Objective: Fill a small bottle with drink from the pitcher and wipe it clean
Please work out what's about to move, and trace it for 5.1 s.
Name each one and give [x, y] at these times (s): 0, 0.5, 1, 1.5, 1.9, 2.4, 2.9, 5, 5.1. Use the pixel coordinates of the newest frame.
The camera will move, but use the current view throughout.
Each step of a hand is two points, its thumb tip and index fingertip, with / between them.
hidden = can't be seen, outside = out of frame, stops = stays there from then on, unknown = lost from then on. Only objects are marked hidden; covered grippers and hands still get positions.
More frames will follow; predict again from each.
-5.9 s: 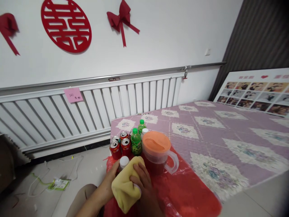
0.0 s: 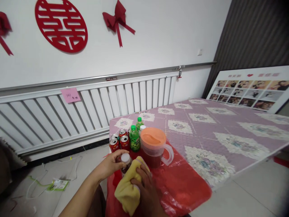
small white-capped bottle of dark drink: [126, 165] [125, 166] [125, 170] [123, 166] [123, 173] [123, 166] [123, 168] hidden [121, 164]
yellow cloth: [131, 185] [135, 184] [140, 183] [132, 178] [135, 169] [126, 192] [121, 197] [122, 179] [125, 182]

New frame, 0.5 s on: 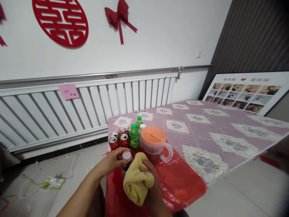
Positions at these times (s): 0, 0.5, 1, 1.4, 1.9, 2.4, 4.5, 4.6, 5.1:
small white-capped bottle of dark drink: [126, 164] [126, 167] [124, 163] [125, 170] [124, 164] [124, 166] hidden [122, 162] [123, 168]
yellow cloth: [136, 182] [141, 181] [133, 176] [136, 167] [126, 189] [122, 194] [123, 176] [126, 179] [141, 169]

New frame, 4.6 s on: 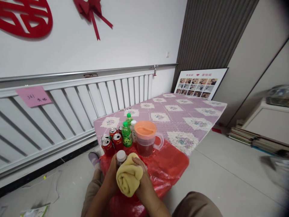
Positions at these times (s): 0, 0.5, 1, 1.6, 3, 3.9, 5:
small white-capped bottle of dark drink: [121, 161] [123, 166] [122, 165] [121, 165] [122, 165] [127, 168] [126, 169]
yellow cloth: [129, 175] [141, 162] [132, 165] [131, 168] [133, 177] [137, 179] [136, 180]
left hand: [126, 167]/[122, 155] [125, 170]/[119, 153] [124, 170]/[120, 153] [126, 170]/[121, 153] [127, 167]/[120, 154] [129, 175]/[125, 157] [129, 174]/[125, 156]
right hand: [129, 174]/[131, 161] [142, 159]/[147, 147] [132, 159]/[130, 146] [133, 159]/[134, 145] [134, 168]/[135, 154] [138, 171]/[135, 156] [138, 172]/[135, 157]

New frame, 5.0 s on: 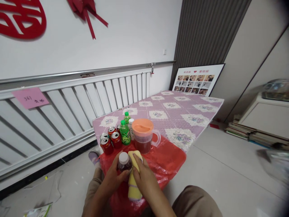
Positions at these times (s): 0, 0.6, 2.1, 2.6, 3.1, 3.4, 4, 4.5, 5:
yellow cloth: [135, 175] [134, 180] [133, 175] [130, 171] [130, 173] [132, 183] [133, 175] [128, 172] [130, 177]
left hand: [127, 170]/[123, 153] [125, 169]/[121, 152] [121, 167]/[117, 152] [120, 169]/[120, 154] stops
right hand: [136, 168]/[133, 153] [135, 170]/[134, 157] [133, 166]/[129, 154] [131, 163]/[126, 151] [132, 166]/[126, 154] [137, 185]/[127, 168] [133, 162]/[127, 153] [130, 165]/[127, 150] [133, 172]/[129, 156]

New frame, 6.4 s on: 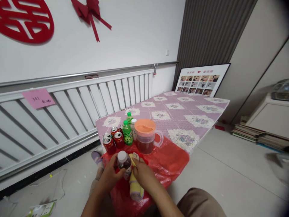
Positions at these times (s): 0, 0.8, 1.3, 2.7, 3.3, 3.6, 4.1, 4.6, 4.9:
yellow cloth: [135, 179] [134, 179] [134, 171] [131, 169] [132, 173] [135, 181] [136, 171] [132, 172] [132, 173]
right hand: [136, 167]/[131, 158] [137, 170]/[134, 158] [135, 164]/[130, 153] [131, 162]/[126, 151] [134, 168]/[128, 154] [138, 180]/[129, 163] [133, 158]/[125, 153] [134, 163]/[128, 152] [133, 163]/[129, 153]

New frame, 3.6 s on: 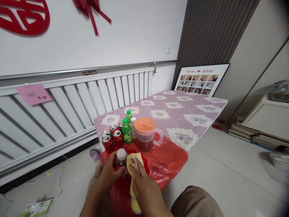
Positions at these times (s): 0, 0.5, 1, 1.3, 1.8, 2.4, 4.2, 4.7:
yellow cloth: [134, 180] [135, 169] [132, 170] [132, 171] [129, 169] [132, 173] [127, 172] [128, 171]
right hand: [138, 179]/[128, 161] [133, 157]/[125, 151] [133, 161]/[128, 150] [133, 162]/[128, 151] [131, 163]/[127, 151] [133, 166]/[130, 154] [132, 173]/[131, 149] [132, 167]/[129, 155]

